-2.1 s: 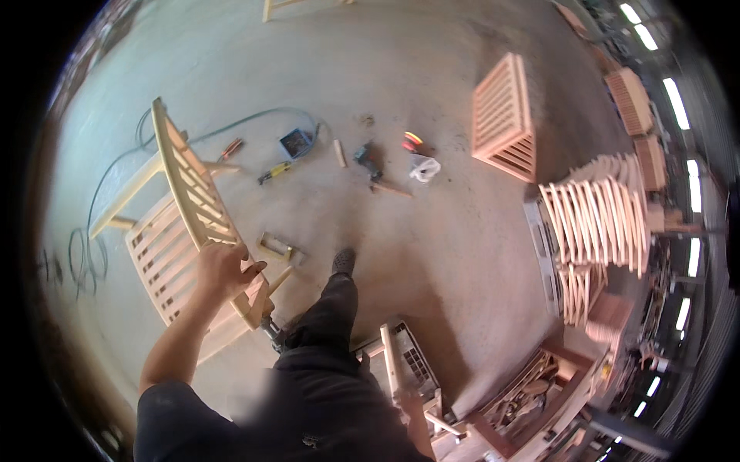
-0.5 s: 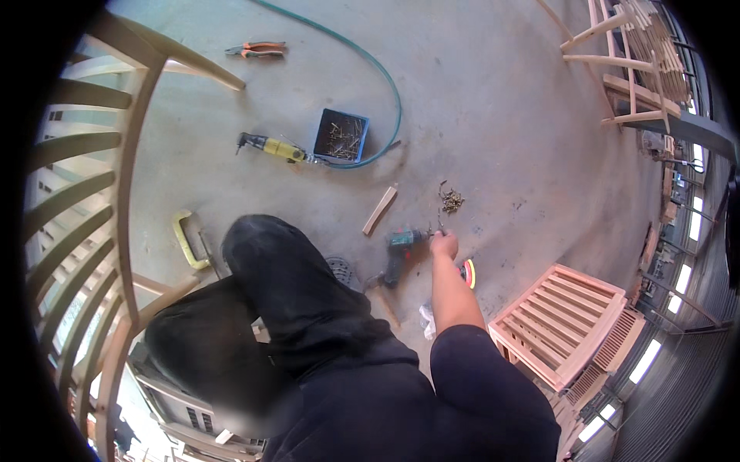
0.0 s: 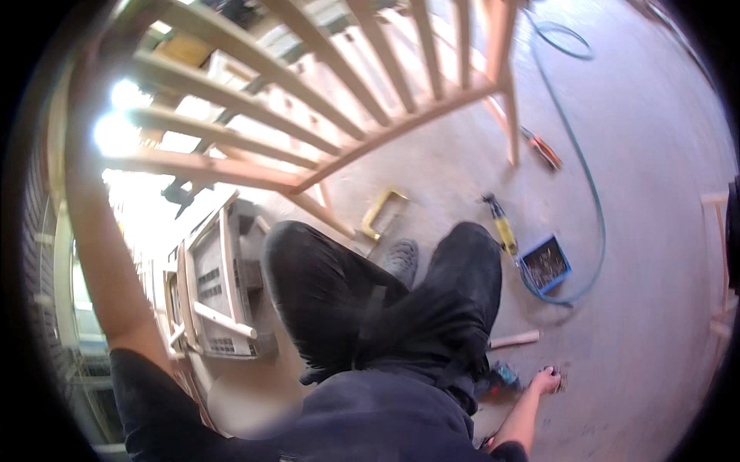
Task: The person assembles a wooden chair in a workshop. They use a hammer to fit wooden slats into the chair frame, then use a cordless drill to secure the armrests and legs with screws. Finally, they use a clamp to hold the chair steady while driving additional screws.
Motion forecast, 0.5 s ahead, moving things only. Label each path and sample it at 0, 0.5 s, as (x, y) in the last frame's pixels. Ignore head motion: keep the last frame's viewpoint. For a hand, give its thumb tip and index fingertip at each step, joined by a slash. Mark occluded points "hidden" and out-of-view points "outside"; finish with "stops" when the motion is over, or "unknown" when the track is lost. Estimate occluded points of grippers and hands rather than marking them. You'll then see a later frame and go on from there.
small metal screw: (554, 372) (362, 199)
left hand: (140, 40)/(123, 55) (120, 31)/(99, 67)
right hand: (555, 366)/(559, 366) (355, 191)/(352, 182)

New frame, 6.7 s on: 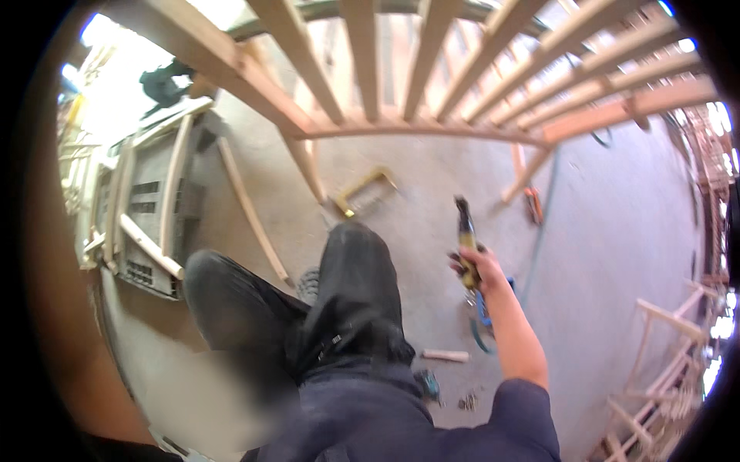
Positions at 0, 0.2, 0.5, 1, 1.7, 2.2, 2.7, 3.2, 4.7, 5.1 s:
yellow pneumatic angle screwdriver: (467, 245) (480, 232) (426, 212) (304, 146) (301, 132) (293, 136) (302, 132) (306, 137) (298, 133) (298, 137)
teal air hose: (535, 256) (532, 278) (512, 296) (471, 267) (490, 241) (505, 216) (495, 219) (481, 236) (483, 230) (489, 227)
right hand: (462, 251)/(463, 246) (482, 240)/(466, 233) (425, 233)/(413, 212) (291, 168)/(296, 150) (291, 171)/(311, 126) (351, 158)/(292, 120) (350, 144)/(297, 126) (357, 145)/(300, 131) (365, 145)/(283, 136) (359, 142)/(282, 135)

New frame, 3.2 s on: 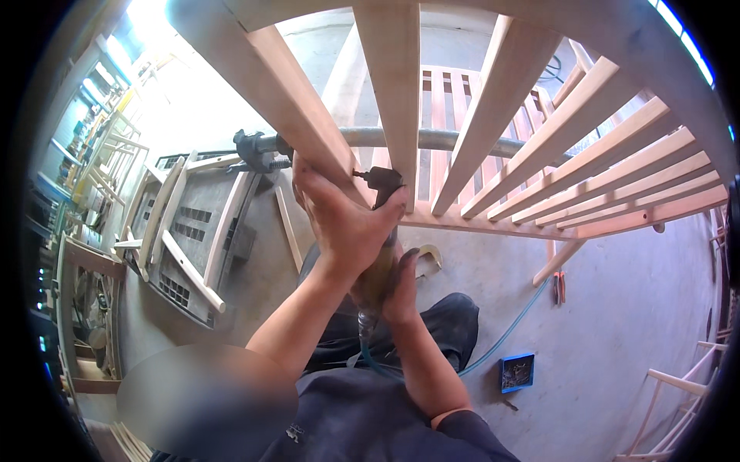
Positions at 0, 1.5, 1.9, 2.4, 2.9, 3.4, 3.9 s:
teal air hose: (512, 323) (514, 319) (519, 316) stops
left hand: (397, 194)/(306, 151) (392, 190)/(303, 150) (389, 188)/(310, 150) (386, 186)/(310, 149) (390, 186)/(308, 152) (390, 185)/(310, 151) (385, 180)/(310, 149)
right hand: (424, 249)/(370, 223) (432, 251)/(355, 226) (427, 247)/(354, 224) (429, 246)/(354, 221) (420, 244)/(354, 220) (418, 242)/(356, 220) (428, 234)/(355, 224)

